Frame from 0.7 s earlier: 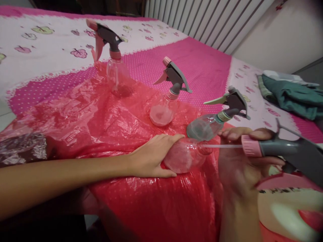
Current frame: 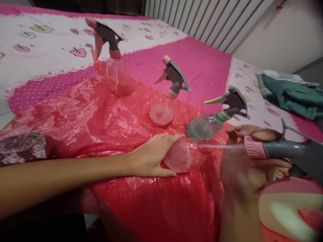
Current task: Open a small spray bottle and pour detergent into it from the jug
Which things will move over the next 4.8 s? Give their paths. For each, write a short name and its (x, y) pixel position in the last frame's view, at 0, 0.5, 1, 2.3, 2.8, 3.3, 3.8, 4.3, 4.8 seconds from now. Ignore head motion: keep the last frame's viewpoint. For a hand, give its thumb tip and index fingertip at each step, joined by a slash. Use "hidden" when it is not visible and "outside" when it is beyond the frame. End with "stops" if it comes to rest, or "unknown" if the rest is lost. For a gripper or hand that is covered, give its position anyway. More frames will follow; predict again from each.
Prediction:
gray and pink trigger spray head with dip tube: (304, 155) (280, 157) (258, 160) hidden (264, 163) (274, 166) (283, 164) (275, 157) (268, 151)
left hand: (179, 178)/(186, 138) (180, 177)/(187, 138) (182, 178)/(187, 138) (182, 178)/(188, 139) (183, 179)/(191, 140) (182, 178)/(192, 142) (182, 178)/(192, 141) (183, 178)/(189, 138) (183, 177)/(187, 138)

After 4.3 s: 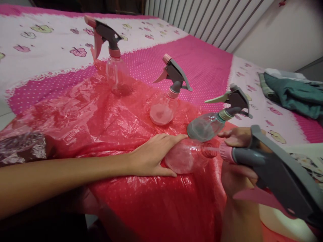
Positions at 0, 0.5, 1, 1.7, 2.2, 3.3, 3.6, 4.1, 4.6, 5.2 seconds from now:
gray and pink trigger spray head with dip tube: (280, 157) (273, 151) (267, 145) (270, 143) (272, 141) (294, 140) (280, 135) (277, 136) (294, 142) (281, 138)

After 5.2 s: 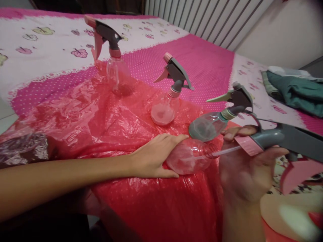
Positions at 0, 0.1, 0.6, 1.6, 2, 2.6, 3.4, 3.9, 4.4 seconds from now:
gray and pink trigger spray head with dip tube: (293, 138) (293, 139) (299, 143) (283, 141) (277, 140) (292, 139) (311, 144) (289, 144) (310, 143)
right hand: (287, 142)/(238, 138) (294, 145)/(237, 138) (285, 139)/(244, 135) unknown

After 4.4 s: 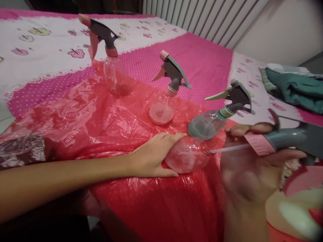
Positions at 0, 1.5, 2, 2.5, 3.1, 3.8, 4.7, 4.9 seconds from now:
gray and pink trigger spray head with dip tube: (309, 139) (318, 136) outside (303, 130) outside (317, 133) (303, 133) outside
clear pink spray bottle body: (186, 155) (198, 151) (212, 145) (210, 145) stops
left hand: (183, 178)/(187, 137) (194, 174)/(200, 132) (207, 163)/(213, 127) (206, 161)/(209, 129) stops
right hand: (304, 137)/(245, 133) (279, 136)/(251, 127) outside/(274, 122) (270, 136)/(244, 132) outside/(273, 124) (274, 131)/(252, 123) (257, 132)/(240, 116) (284, 131)/(252, 120)

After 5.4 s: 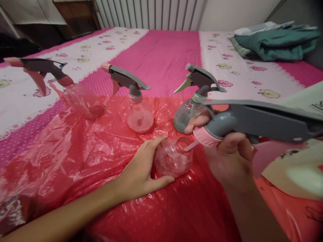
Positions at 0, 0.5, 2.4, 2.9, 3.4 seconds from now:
gray and pink trigger spray head with dip tube: (257, 122) (244, 133) (246, 122) (252, 126) (236, 118)
right hand: (216, 136)/(194, 129) (209, 139)/(190, 129) (218, 131)/(200, 118) (216, 137)/(198, 123) (210, 127)/(188, 130)

